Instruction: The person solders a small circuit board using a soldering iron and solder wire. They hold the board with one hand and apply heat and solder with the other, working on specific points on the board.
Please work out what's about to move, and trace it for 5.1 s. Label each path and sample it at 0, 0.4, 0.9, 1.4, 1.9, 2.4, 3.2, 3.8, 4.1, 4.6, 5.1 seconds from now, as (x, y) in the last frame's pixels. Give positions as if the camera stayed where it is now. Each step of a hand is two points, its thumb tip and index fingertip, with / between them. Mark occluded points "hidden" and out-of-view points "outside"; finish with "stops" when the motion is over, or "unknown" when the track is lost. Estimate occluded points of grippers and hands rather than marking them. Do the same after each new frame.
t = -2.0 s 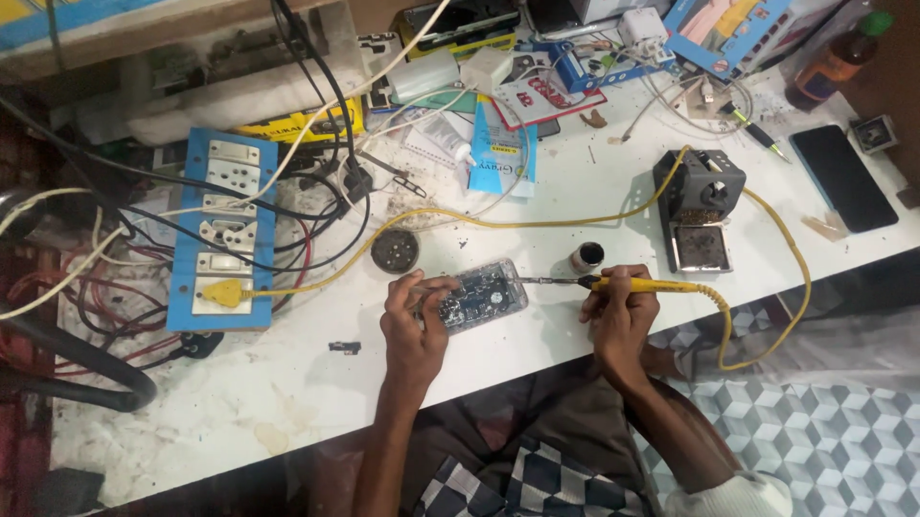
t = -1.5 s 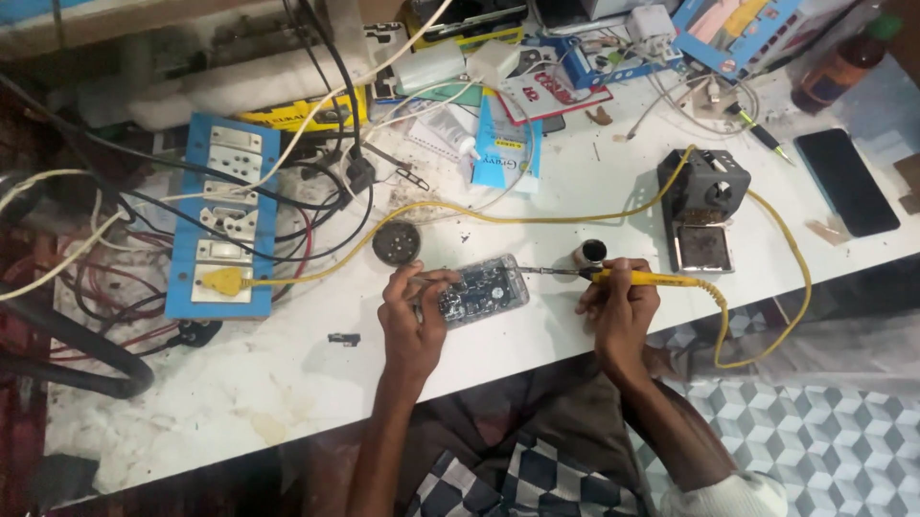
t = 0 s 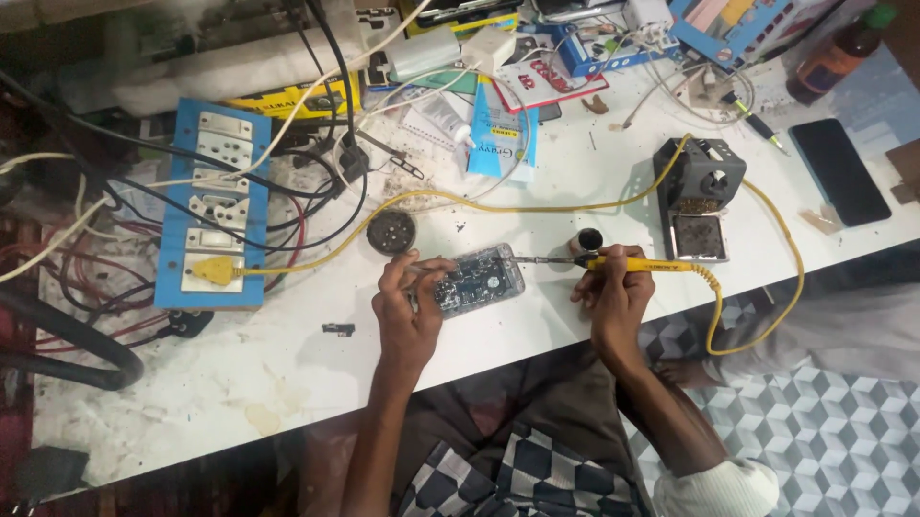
yellow soldering iron: (609, 263) (612, 261) (613, 265) (614, 269) (611, 262) (611, 264) (615, 265) (629, 264) (678, 274) (730, 292) (693, 265)
metal tweezers: (424, 270) (426, 266) (427, 271) (427, 275) (423, 268) (422, 271) (426, 268) (433, 267) (466, 313) (444, 324) (389, 299)
left hand: (430, 271)/(414, 250) (429, 270)/(415, 249) (431, 269)/(415, 248) (433, 277)/(418, 254) (430, 274)/(415, 254) (429, 274)/(417, 253) (431, 272)/(417, 250) (447, 271)/(453, 273) (474, 288)/(520, 337) (481, 329)/(528, 353) (407, 296)/(351, 286)
right hand: (619, 246)/(602, 256) (621, 247)/(602, 258) (622, 247)/(604, 258) (621, 251)/(606, 260) (618, 250)/(604, 262) (620, 251)/(602, 261) (620, 249)/(604, 261) (633, 270)/(635, 256) (679, 306)/(697, 273) (703, 308)/(743, 284) (735, 272)/(694, 253)

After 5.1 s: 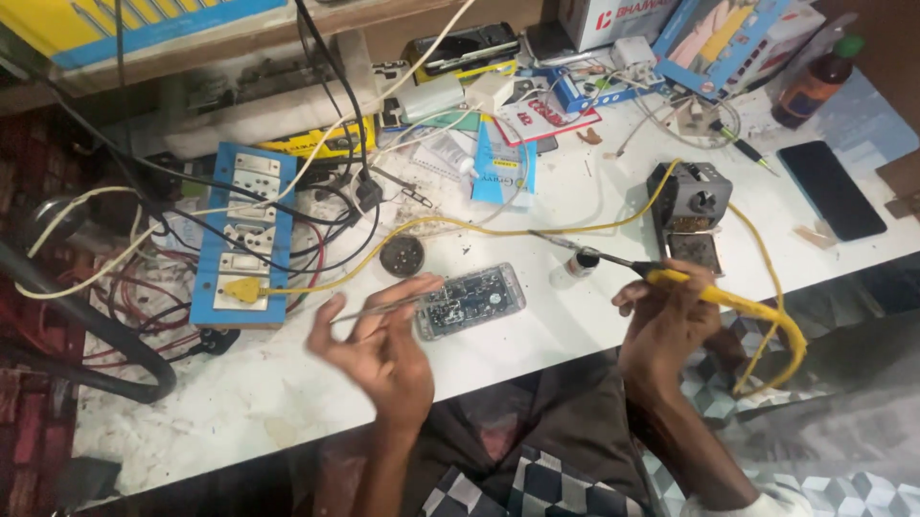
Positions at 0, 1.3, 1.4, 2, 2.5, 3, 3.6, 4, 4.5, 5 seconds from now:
yellow soldering iron: (673, 277) (625, 283) (623, 284) (610, 288) (618, 285) (613, 281) (613, 284) (608, 283) (613, 280) (616, 285)
metal tweezers: (385, 306) (419, 288) (415, 288) (410, 287) (426, 271) (434, 280) (434, 283) (438, 284) (439, 279) (425, 285)
left hand: (402, 305)/(351, 292) (425, 287)/(393, 264) (422, 285)/(390, 260) (422, 287)/(384, 264) (433, 278)/(411, 249) (436, 282)/(418, 256) (437, 286)/(420, 258) (443, 290)/(424, 265) (441, 289)/(427, 264) (431, 291)/(410, 266)
right hand: (709, 281)/(674, 267) (631, 271)/(622, 278) (634, 268)/(623, 274) (624, 277)/(614, 277) (625, 271)/(611, 281) (621, 263)/(608, 274) (618, 266)/(605, 277) (609, 267)/(597, 277) (611, 268)/(601, 277) (617, 270)/(608, 280)

